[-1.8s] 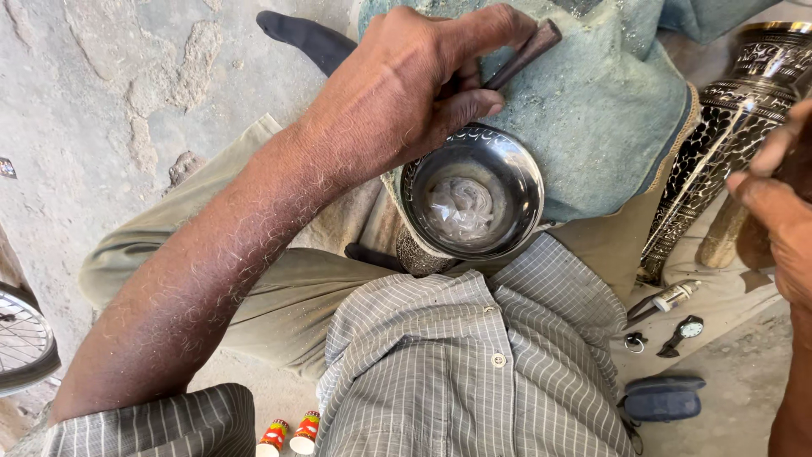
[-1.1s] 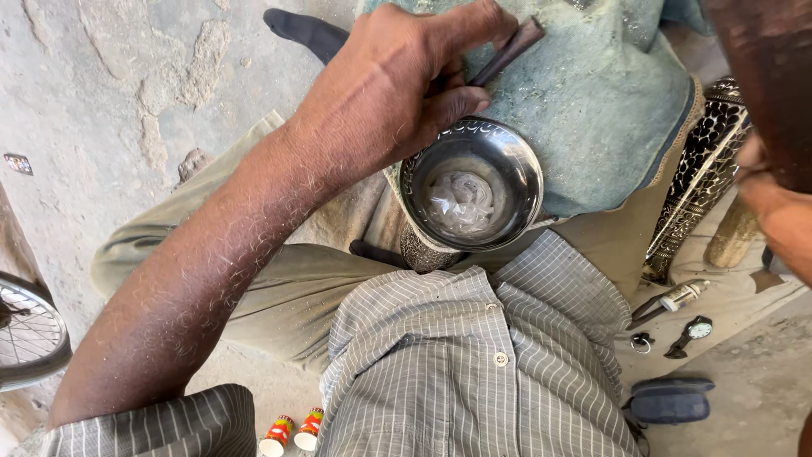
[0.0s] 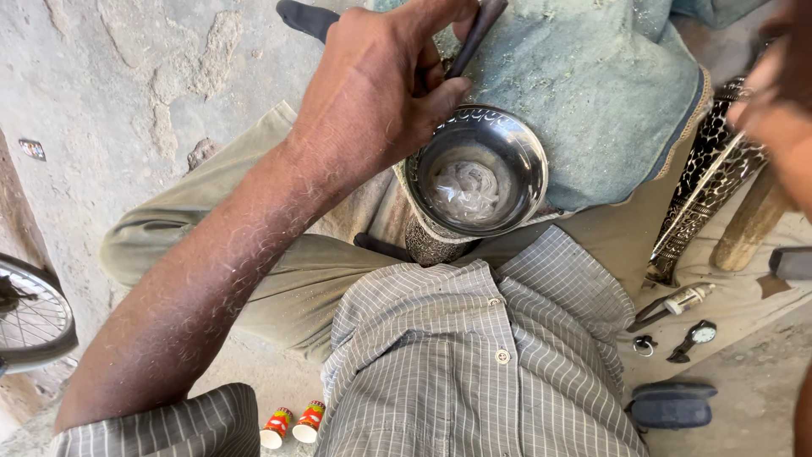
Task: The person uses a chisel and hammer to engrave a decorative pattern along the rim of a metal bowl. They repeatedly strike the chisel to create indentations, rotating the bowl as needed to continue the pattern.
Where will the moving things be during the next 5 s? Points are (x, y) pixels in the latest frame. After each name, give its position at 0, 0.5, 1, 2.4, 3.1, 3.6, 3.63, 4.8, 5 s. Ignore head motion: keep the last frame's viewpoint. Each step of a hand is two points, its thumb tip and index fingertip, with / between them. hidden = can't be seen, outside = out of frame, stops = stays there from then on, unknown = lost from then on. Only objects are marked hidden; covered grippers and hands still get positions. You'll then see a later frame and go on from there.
dark metal chisel: (471, 44) (415, 147) hidden hidden hidden (523, 66) (534, 61) (603, 119) (598, 104)
dark wooden mallet stick: (797, 63) (776, 157) (677, 173) (672, 176) (667, 179) (668, 172) (672, 172) (777, 150) (763, 156)
engraved metal vase with bowl-shaped rim: (472, 178) (472, 178) (532, 209) (497, 182) (496, 194) stops
left hand: (458, 83)/(469, 16) (410, 164)/(423, 138) (496, 303)/(526, 279) (516, 232)/(526, 204) (427, 135)/(455, 125) (523, 112)/(508, 91) (532, 109)/(518, 82) (577, 128)/(648, 88) (566, 118)/(630, 71)
right hand: (736, 127)/(737, 103) (693, 197)/(731, 168) (602, 224)/(623, 208) (605, 219)/(626, 208) (602, 221)/(624, 211) (606, 221)/(627, 205) (611, 221)/(632, 208) (690, 226)/(727, 215) (701, 236)/(736, 227)

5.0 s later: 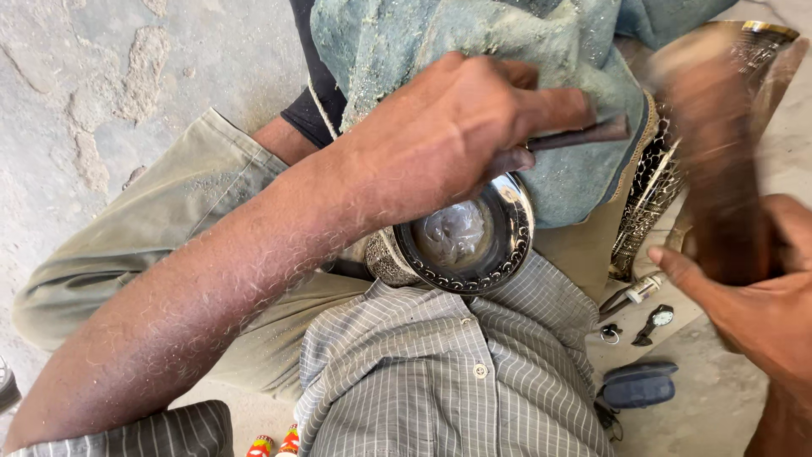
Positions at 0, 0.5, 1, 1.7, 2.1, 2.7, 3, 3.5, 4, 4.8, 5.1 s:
dark metal chisel: (561, 138) (552, 130) (564, 148) (538, 116) (546, 138) (523, 152) (518, 107) (520, 119) (506, 131) (486, 98) (486, 109)
dark wooden mallet stick: (719, 171) (774, 260) (737, 204) (748, 261) (692, 165) (709, 135) (720, 264) (710, 151) (655, 118) (724, 144) (646, 108)
left hand: (528, 152)/(591, 105) (533, 160)/(580, 105) (535, 135)/(610, 109) (519, 149)/(556, 98) (510, 153)/(578, 103) (503, 170)/(534, 123) (485, 146)/(529, 76) (466, 133)/(522, 95) (467, 168)/(511, 107) (463, 143)/(490, 73) (455, 151)/(489, 85)
right hand: (665, 252)/(697, 242) (683, 265)/(704, 261) (643, 240)/(670, 221) (671, 264)/(700, 233) (672, 244)/(693, 211) (706, 238)/(709, 226) (693, 224)/(704, 203) (645, 191)/(648, 199) (660, 179)/(666, 195) (633, 176)/(642, 174) (627, 146)/(626, 145)

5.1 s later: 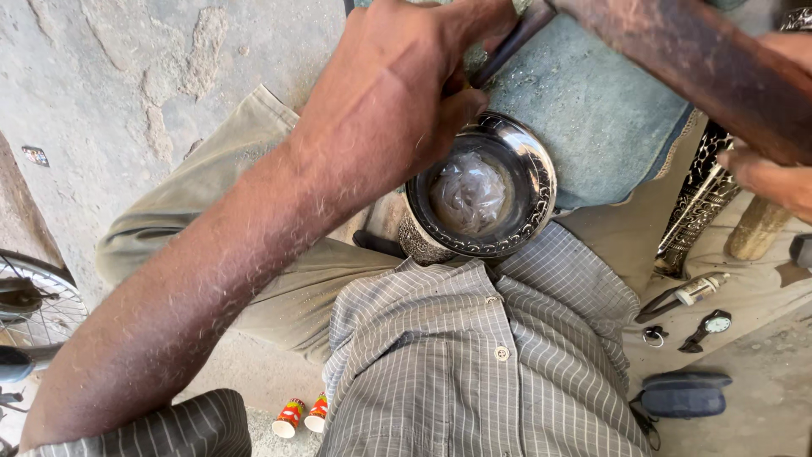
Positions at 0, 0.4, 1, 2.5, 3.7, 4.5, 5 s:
dark metal chisel: (505, 48) (501, 66) (461, 41) (533, 82) (536, 92) (538, 102) (506, 46)
dark wooden mallet stick: (704, 70) (704, 89) (738, 251) outside (752, 186) (707, 215) (704, 206)
left hand: (474, 96)/(507, 19) (467, 112)/(500, 40) (479, 76)/(459, 58) (514, 116)/(562, 48) (510, 124)/(574, 61) (511, 133)/(579, 70) (493, 93)/(503, 26)
right hand: (678, 114)/(678, 114) (715, 153)/(718, 138) (655, 254)/(692, 236) (708, 274)/(774, 236) (659, 288)/(707, 265) (645, 302)/(696, 271) (688, 302)/(737, 277)

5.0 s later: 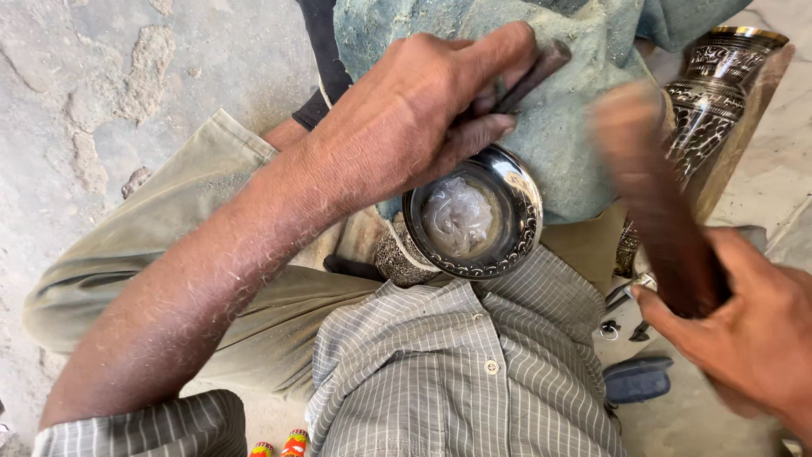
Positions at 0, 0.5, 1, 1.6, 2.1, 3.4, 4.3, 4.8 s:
dark metal chisel: (521, 88) (533, 114) (537, 118) (536, 124) (536, 126) (534, 126) (503, 101) (513, 110)
dark wooden mallet stick: (664, 216) (690, 180) (701, 173) (703, 179) (701, 196) (678, 203) (669, 125) (710, 141)
left hand: (507, 129)/(521, 71) (513, 142)/(535, 90) (514, 146)/(542, 97) (515, 155)/(560, 99) (508, 157)/(559, 98) (517, 149)/(573, 97) (480, 139)/(504, 81) (485, 143)/(512, 84)
right hand: (659, 301)/(696, 276) (664, 290)/(682, 267) (656, 275)/(691, 238) (645, 280)/(680, 255) (644, 288)/(671, 259) (653, 307)/(678, 278) (675, 212)/(680, 227) (661, 203)/(671, 178)

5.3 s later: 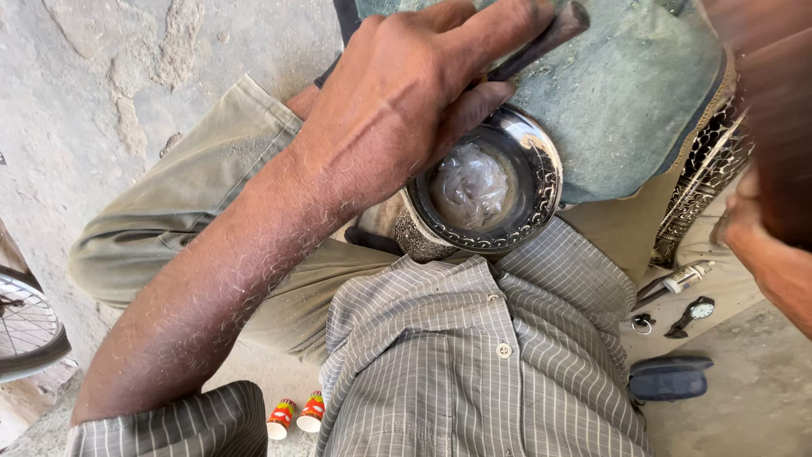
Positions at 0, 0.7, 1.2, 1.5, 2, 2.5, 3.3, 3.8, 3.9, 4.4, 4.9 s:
dark metal chisel: (529, 53) (531, 61) (533, 63) (533, 67) (485, 43) (492, 53) (504, 63) (508, 62) (506, 64) (509, 62) (573, 57)
dark wooden mallet stick: (780, 121) (721, 126) (788, 178) (718, 131) (709, 108) (719, 78) (696, 93) (775, 138) (693, 96) (779, 186) (785, 123)
left hand: (492, 90)/(531, 17) (502, 104)/(547, 22) (501, 104)/(539, 34) (498, 108)/(556, 31) (476, 91)/(487, 2) (481, 96)/(494, 22) (460, 102)/(512, 23) (472, 103)/(527, 20) (471, 105)/(524, 20) (480, 105)/(526, 22) (540, 101)/(601, 20)
right hand: (726, 208)/(728, 181) (708, 211)/(708, 181) (705, 222)/(710, 192) (714, 224)/(730, 206) (707, 202)/(732, 184) (689, 159)/(720, 141) (670, 163)/(714, 164) (697, 139)/(714, 133) (693, 136)/(708, 125) (699, 162)/(729, 146) (735, 214)/(749, 222)

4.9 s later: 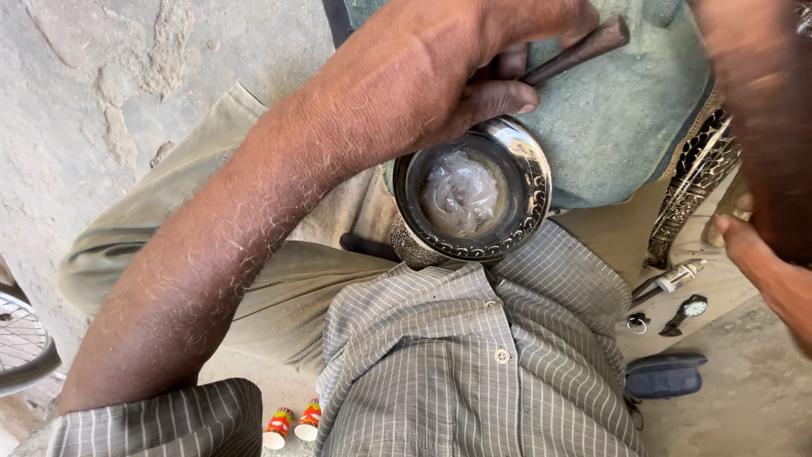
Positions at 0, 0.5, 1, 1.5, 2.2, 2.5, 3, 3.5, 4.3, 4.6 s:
dark metal chisel: (562, 61) (564, 75) (553, 63) (548, 60) (510, 46) (491, 53) (493, 48) (435, 58) (543, 64) (645, 115)
dark wooden mallet stick: (771, 121) (797, 221) (751, 117) (775, 255) (763, 237) (756, 256) (751, 194) (726, 142) (744, 106) outside
left hand: (531, 105)/(589, 25) (520, 113)/(577, 43) (519, 107)/(573, 18) (510, 108)/(561, 29) (490, 95)/(456, 73) (465, 100)/(427, 81) (472, 98)/(433, 86) (452, 103)/(412, 78) (549, 117)/(539, 48) (621, 159)/(673, 94)
right hand: (725, 210)/(739, 218) (735, 213)/(736, 235) (742, 208)/(744, 227) (734, 195)/(741, 208) (714, 160)/(728, 164) (712, 170)/(728, 172) (705, 146)/(726, 140) (648, 192)/(680, 168) (637, 191)/(688, 145) (741, 296)/outside

